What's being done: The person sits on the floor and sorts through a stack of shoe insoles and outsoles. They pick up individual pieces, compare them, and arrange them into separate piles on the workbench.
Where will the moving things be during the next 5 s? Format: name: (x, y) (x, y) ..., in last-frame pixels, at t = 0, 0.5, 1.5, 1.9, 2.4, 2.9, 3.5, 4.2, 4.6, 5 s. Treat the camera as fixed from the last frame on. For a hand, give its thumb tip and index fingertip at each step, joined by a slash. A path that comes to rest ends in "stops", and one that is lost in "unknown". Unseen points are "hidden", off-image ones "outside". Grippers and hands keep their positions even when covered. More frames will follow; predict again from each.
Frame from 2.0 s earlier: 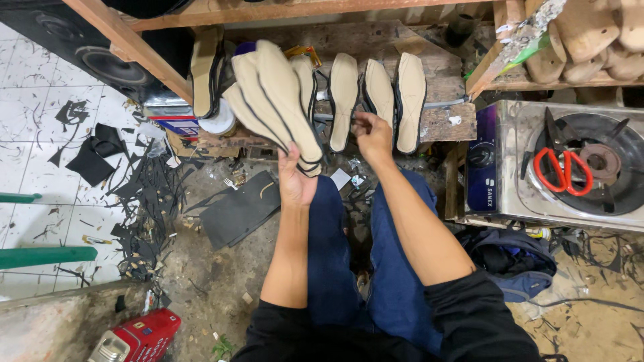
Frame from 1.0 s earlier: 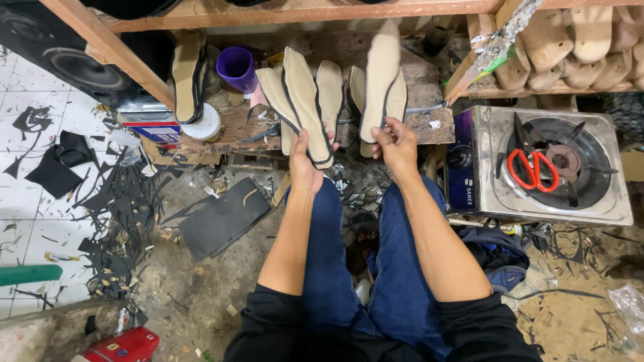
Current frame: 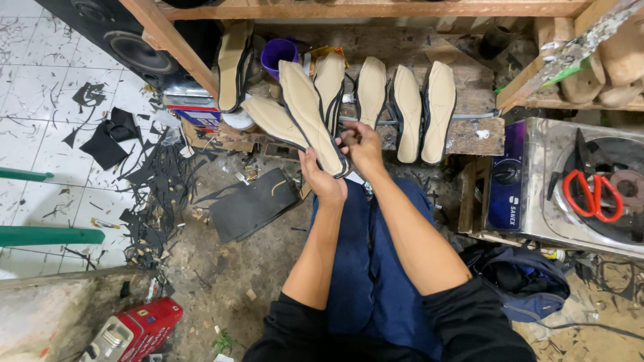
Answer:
beige insole with black edge: (309, 116) (344, 95) (322, 93) stops
beige insole with black edge: (277, 123) (305, 126) (315, 118) (411, 100) (406, 109) (406, 109) (408, 103) stops
small stack of beige insoles: (438, 111) (438, 111) (438, 111) (438, 111) (441, 103) (450, 106) (456, 98) stops
left hand: (309, 149)/(311, 133) (328, 140)/(322, 127) (330, 142)/(328, 124) (365, 142)/(366, 125) (380, 144)/(372, 113) (386, 139)/(373, 113) (419, 162)/(406, 123) (420, 157)/(407, 119) (419, 152)/(405, 120) (422, 152)/(403, 119)
right hand: (343, 133)/(339, 119) (370, 142)/(371, 134) (349, 149)/(349, 141) (409, 130)/(416, 125) (428, 143)/(461, 114) (433, 140)/(465, 115) (428, 151)/(452, 112) (436, 147)/(456, 115) (438, 147)/(454, 114) (436, 143)/(459, 114)

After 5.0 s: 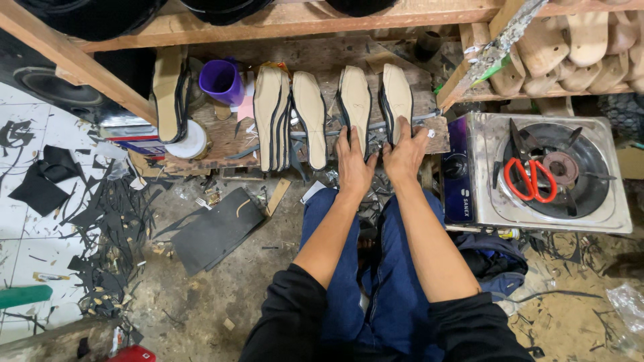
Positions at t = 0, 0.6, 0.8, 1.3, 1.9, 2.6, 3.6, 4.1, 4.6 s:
stack of tan insoles with black edges: (170, 96) (170, 96) (170, 96) (168, 79) (136, 100) (165, 95) (167, 106) stops
left hand: (375, 156)/(352, 127) (353, 155)/(339, 130) (308, 171)/(293, 148) (195, 104)/(134, 81) (180, 141)/(142, 130) (190, 126)/(152, 106) unknown
right hand: (387, 146)/(403, 116) (398, 139)/(414, 114) (404, 179)/(415, 154) (388, 194)/(398, 166) (394, 195)/(405, 167) (377, 200)/(382, 176) (368, 199)/(371, 178) (375, 199)/(378, 179) (408, 191)/(484, 160)

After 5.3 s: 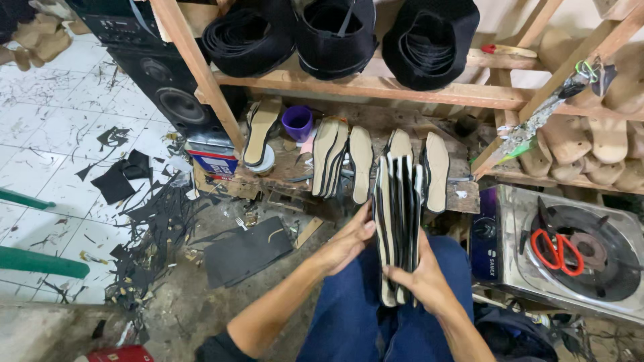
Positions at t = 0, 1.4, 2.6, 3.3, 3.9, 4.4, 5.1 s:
bunch of beige insoles: (399, 226) (356, 181) (342, 182) (310, 188) (303, 196) (313, 190) (313, 195)
beige insole with black edge: hidden (379, 175) (392, 159) stops
beige insole with black edge: hidden hidden (368, 169) (377, 146) (332, 140) (333, 131) (333, 131)
beige insole with black edge: hidden hidden hidden (325, 182) (317, 182) (328, 176) (353, 148)
left hand: (370, 221)/(375, 197) (369, 198)/(372, 191) (359, 195)/(363, 185) (318, 200)/(331, 185) (308, 201)/(326, 190) (329, 194)/(327, 184) (318, 205)/(321, 192)
right hand: (386, 270)/(404, 221) (389, 209)/(392, 193) (385, 187)/(384, 197) (371, 182)/(375, 175) (325, 176)/(327, 170) (350, 187)/(347, 191) (351, 173)/(357, 169)

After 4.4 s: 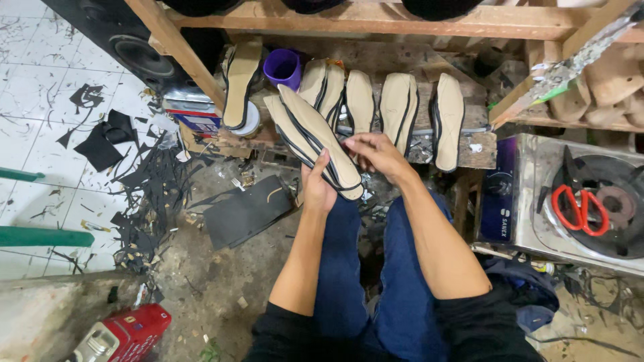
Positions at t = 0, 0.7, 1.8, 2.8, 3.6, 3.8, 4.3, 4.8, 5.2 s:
bunch of beige insoles: (307, 149) (308, 155) (318, 155) (307, 160) (378, 136) (387, 136) (389, 108) (361, 107) (362, 105)
beige insole with black edge: (320, 136) (349, 99) (360, 101) (360, 101) (360, 101) (360, 101) (360, 101) hidden hidden
beige insole with black edge: hidden (315, 148) (336, 122) (326, 99) stops
beige insole with black edge: hidden hidden hidden (309, 147) (457, 115) (454, 119) stops
left hand: (325, 153)/(323, 141) (313, 166)/(316, 150) (323, 157)/(322, 145) (303, 160)/(309, 146) (365, 131)/(373, 122) (371, 128)/(374, 118) (346, 132)/(343, 116) (352, 136)/(353, 128) (369, 143)/(360, 125)
right hand: (349, 143)/(345, 147) (349, 125)/(356, 120) (359, 154)/(358, 148) (334, 129)/(337, 110) (458, 130)/(465, 124) (457, 135)/(469, 126) (387, 135)/(398, 122) (367, 138)/(371, 127) (383, 137)/(385, 122)

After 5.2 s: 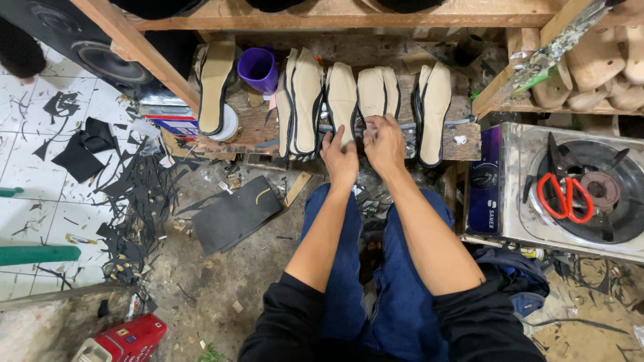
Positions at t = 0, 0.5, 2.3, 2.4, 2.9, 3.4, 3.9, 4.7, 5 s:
left hand: (351, 140)/(341, 122) (364, 151)/(349, 123) unknown
right hand: (366, 132)/(366, 117) (368, 150)/(369, 111) (380, 128)/(385, 106) (380, 127)/(384, 107) (384, 129)/(388, 109) (383, 129)/(386, 110) (383, 130)/(386, 112) (395, 122)/(399, 106) (418, 118)/(402, 104)

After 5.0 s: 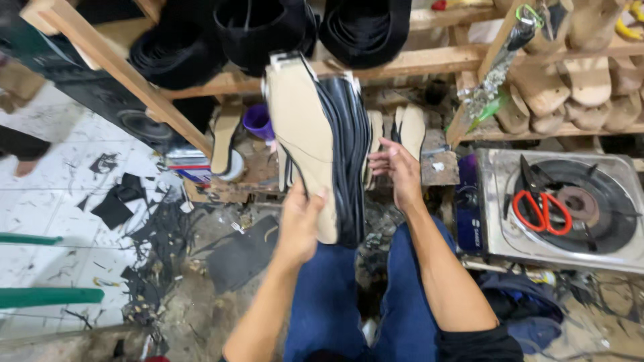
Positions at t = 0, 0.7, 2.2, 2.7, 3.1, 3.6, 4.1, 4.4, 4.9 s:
bunch of black-faced insoles: (327, 151) (347, 163) (268, 186) (288, 169) (318, 164) (301, 166) (307, 169) (314, 163) (322, 162)
beige insole with black edge: (305, 141) (344, 159) (288, 134) (288, 120) (288, 120) (288, 120) (288, 120) (288, 120) hidden
beige and black insole: hidden hidden (263, 180) (283, 161) (325, 139) (350, 137) (329, 136) (329, 136) hidden
beige and black insole: hidden hidden hidden hidden hidden (304, 162) (310, 166) (329, 156) (339, 152)
left hand: (322, 189)/(315, 160) (350, 182)/(351, 164) (296, 196)/(269, 185) (303, 188)/(287, 168) (325, 174)/(304, 155) (306, 176)/(296, 159) (312, 176)/(296, 159) (318, 176)/(304, 161) (323, 175)/(311, 158)
right hand: (393, 151)/(380, 141) (365, 163)/(369, 150) (310, 155)/(315, 146) (318, 170)/(316, 158) (346, 181)/(346, 163) (358, 163)/(361, 151) (332, 169)/(331, 157) (323, 187)/(325, 166) (346, 171)/(348, 164)

